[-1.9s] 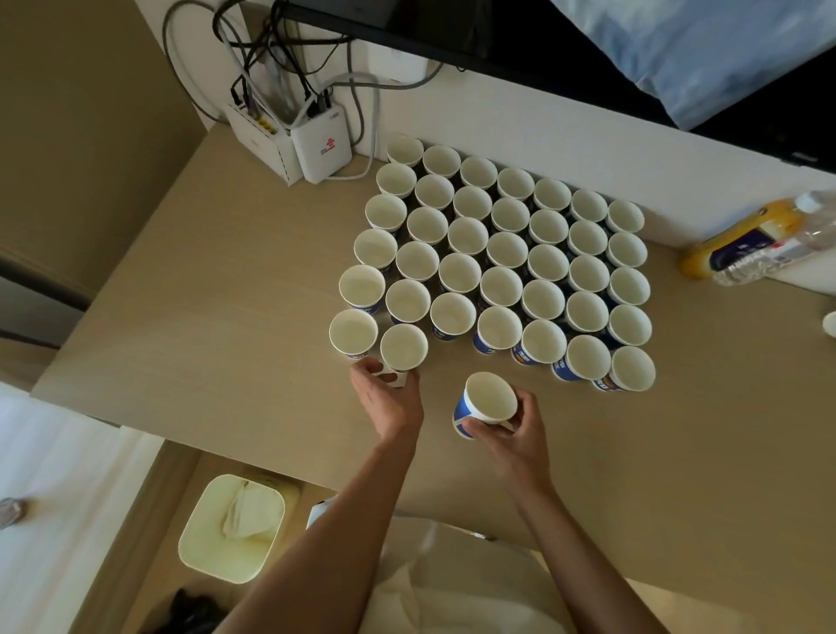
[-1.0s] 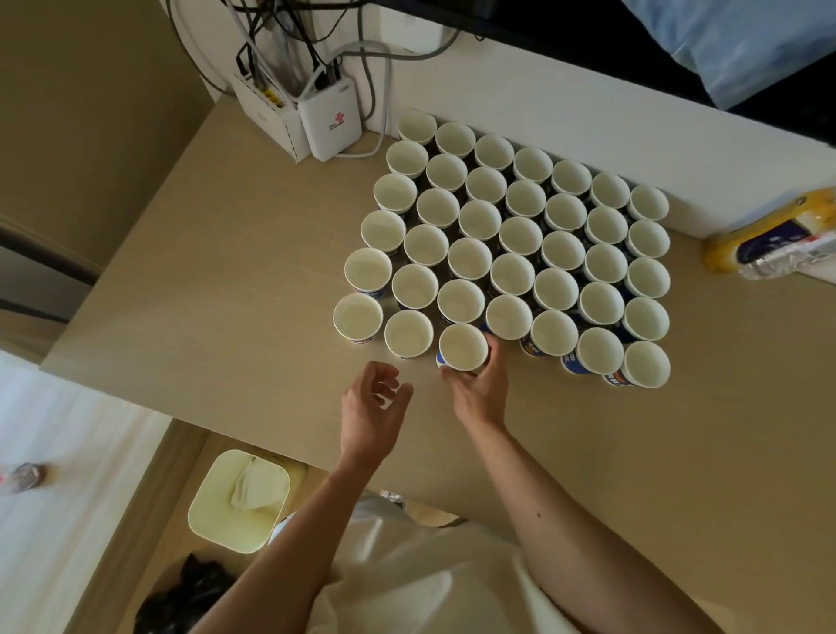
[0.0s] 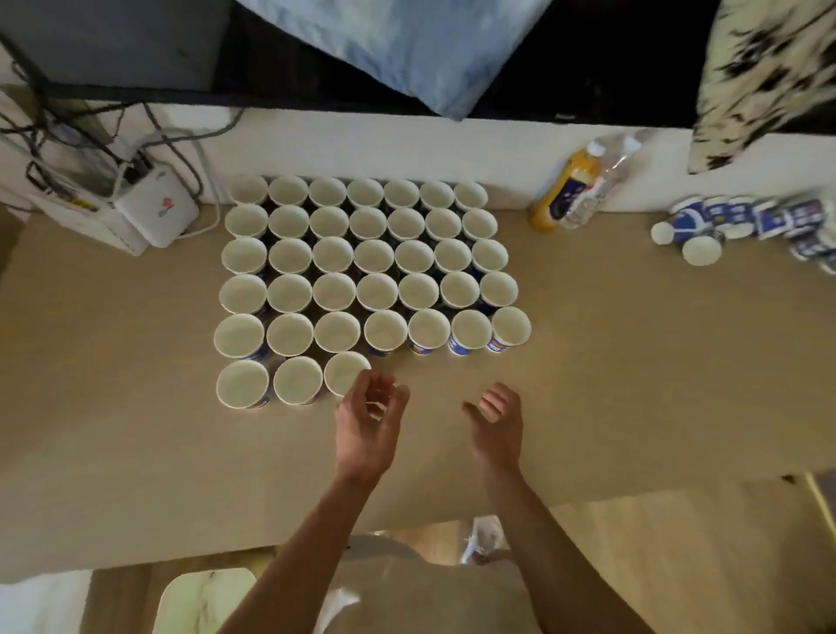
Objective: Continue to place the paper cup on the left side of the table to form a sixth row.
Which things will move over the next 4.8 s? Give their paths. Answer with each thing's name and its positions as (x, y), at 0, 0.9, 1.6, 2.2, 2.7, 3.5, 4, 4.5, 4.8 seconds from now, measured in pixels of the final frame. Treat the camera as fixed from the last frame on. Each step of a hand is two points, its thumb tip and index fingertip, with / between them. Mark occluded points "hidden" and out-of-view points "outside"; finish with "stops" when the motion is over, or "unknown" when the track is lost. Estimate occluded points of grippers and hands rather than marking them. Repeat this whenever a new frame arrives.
blue and white paper cup: (704, 248) (704, 248) (704, 248) (704, 248) (704, 246) (720, 262) (755, 257) (743, 255) (721, 255)
left hand: (403, 387)/(394, 392) outside outside outside (835, 259)/(804, 262) (785, 283)/(769, 276) (795, 265)/(767, 250) (806, 247)/(758, 237) (768, 246)/(722, 240)
right hand: (460, 407)/(488, 387) outside outside (805, 278)/(812, 266) (732, 262)/(719, 232) (741, 276)/(735, 251) (782, 271)/(778, 240) (769, 279)/(755, 239) (699, 241)/(690, 256)

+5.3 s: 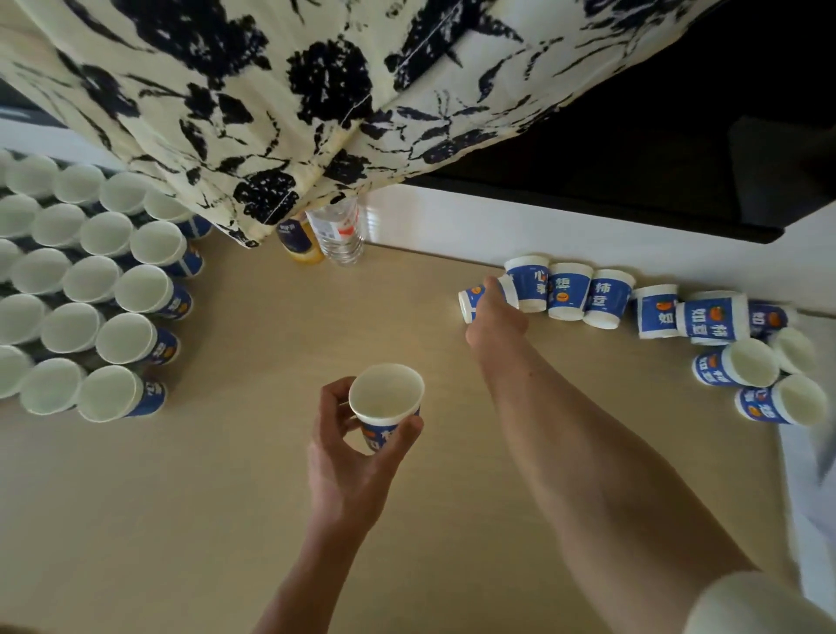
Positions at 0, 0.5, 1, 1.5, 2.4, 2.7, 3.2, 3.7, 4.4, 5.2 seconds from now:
blue and white paper cup: (387, 404) (336, 517) outside outside outside outside outside outside outside outside
blue and white paper cup: (486, 299) (463, 388) (336, 540) outside outside outside outside outside outside outside
left hand: (416, 425)/(372, 385) (370, 507)/(317, 459) outside outside outside outside outside outside outside outside
right hand: (483, 274)/(491, 304) (448, 387)/(475, 378) (309, 565)/(361, 503) outside outside outside outside outside outside outside/(20, 415)

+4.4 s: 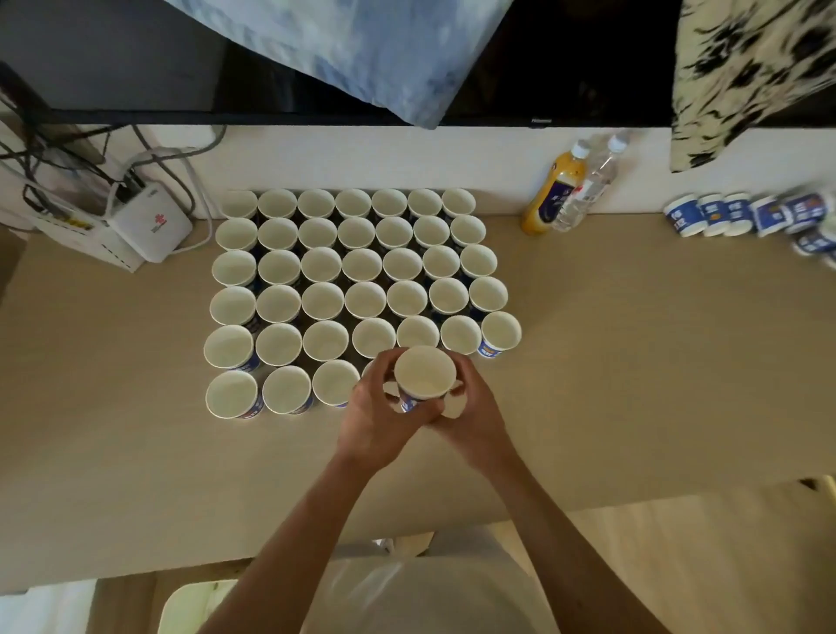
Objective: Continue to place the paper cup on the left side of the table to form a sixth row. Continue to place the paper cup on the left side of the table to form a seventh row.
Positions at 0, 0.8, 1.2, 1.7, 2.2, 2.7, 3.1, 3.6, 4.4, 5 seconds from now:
left hand: (442, 403)/(412, 354) (380, 401)/(354, 375) (416, 377)/(399, 350) (774, 243)/(733, 200) outside outside outside outside outside outside
right hand: (411, 412)/(430, 358) (417, 400)/(436, 367) (472, 404)/(503, 376) (725, 248)/(796, 216) outside outside outside outside outside outside

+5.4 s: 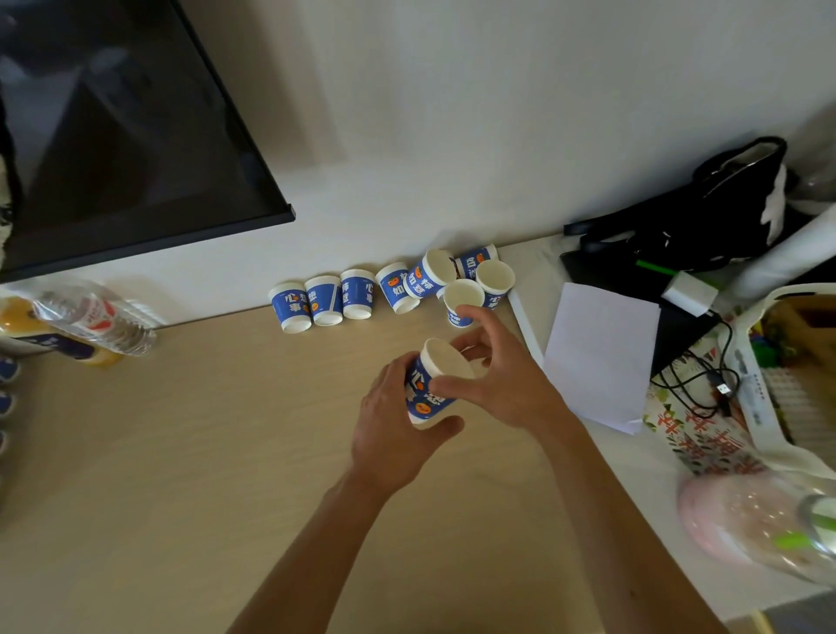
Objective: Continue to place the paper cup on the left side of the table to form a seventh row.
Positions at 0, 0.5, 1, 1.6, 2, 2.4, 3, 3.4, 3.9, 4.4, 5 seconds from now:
blue and white paper cup: (435, 380) (415, 372) (367, 381) (269, 469) outside outside outside outside outside outside outside
blue and white paper cup: (494, 281) (494, 281) (493, 283) (435, 357) (180, 552) outside outside outside outside outside outside
left hand: (461, 424)/(426, 358) (441, 400)/(407, 354) (394, 410)/(359, 365) (308, 500)/(261, 454) outside outside outside outside outside outside outside
right hand: (430, 386)/(453, 312) (490, 300)/(513, 255) (483, 310)/(493, 266) (425, 375)/(457, 322) (191, 573)/(192, 502) outside outside outside outside outside outside

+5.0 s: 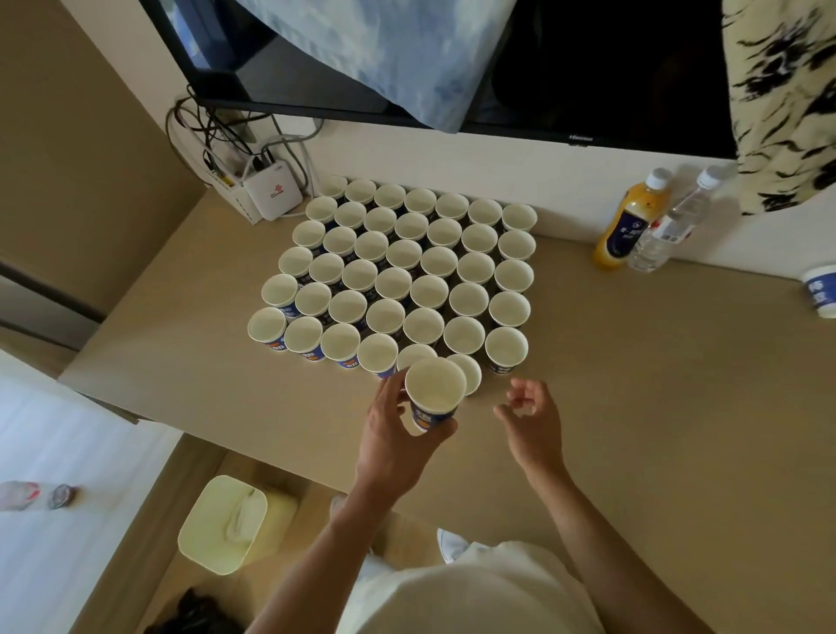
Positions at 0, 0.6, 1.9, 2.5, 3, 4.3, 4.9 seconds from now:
blue and white paper cup: (434, 391) (525, 386) (501, 390) stops
blue and white paper cup: (823, 290) (823, 290) (823, 290) (823, 290) (823, 290) (801, 280) outside
left hand: (451, 423)/(423, 374) (504, 431)/(476, 377) (533, 447)/(510, 398) (733, 545)/(709, 491) outside outside outside
right hand: (496, 409)/(510, 386) (504, 405)/(525, 373) (555, 444)/(592, 410) (771, 547)/(807, 523) outside (797, 292)/(835, 255) outside

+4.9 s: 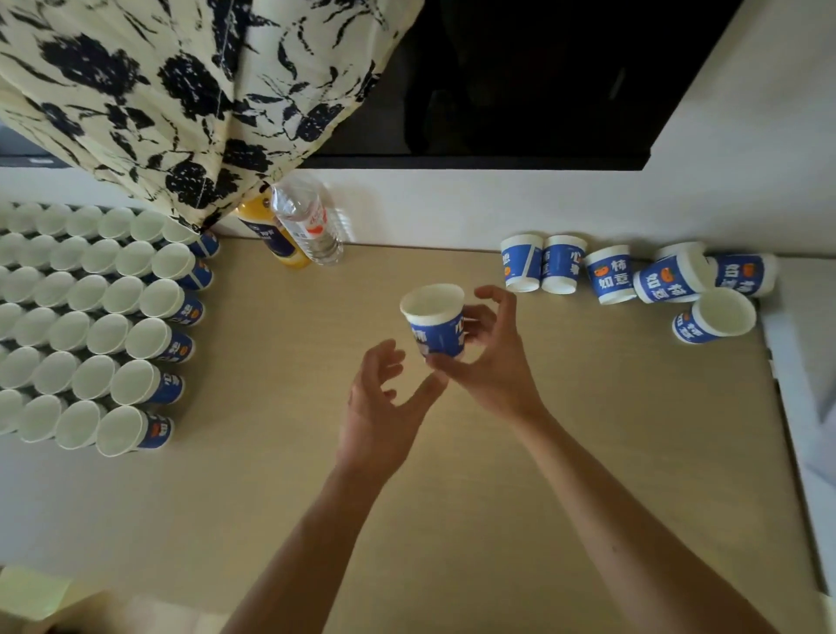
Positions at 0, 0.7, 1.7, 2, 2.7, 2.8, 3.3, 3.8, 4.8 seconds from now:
blue and white paper cup: (435, 320) (400, 367) (262, 474) (164, 548) outside outside outside outside outside
blue and white paper cup: (522, 263) (517, 254) (457, 345) (396, 406) outside outside outside outside outside
left hand: (443, 374)/(400, 340) (437, 387)/(399, 349) (311, 493)/(269, 447) (220, 562)/(176, 514) outside outside outside outside outside
right hand: (429, 356)/(473, 298) (495, 267)/(526, 239) (437, 374)/(452, 345) (365, 429)/(384, 392) outside outside outside outside outside

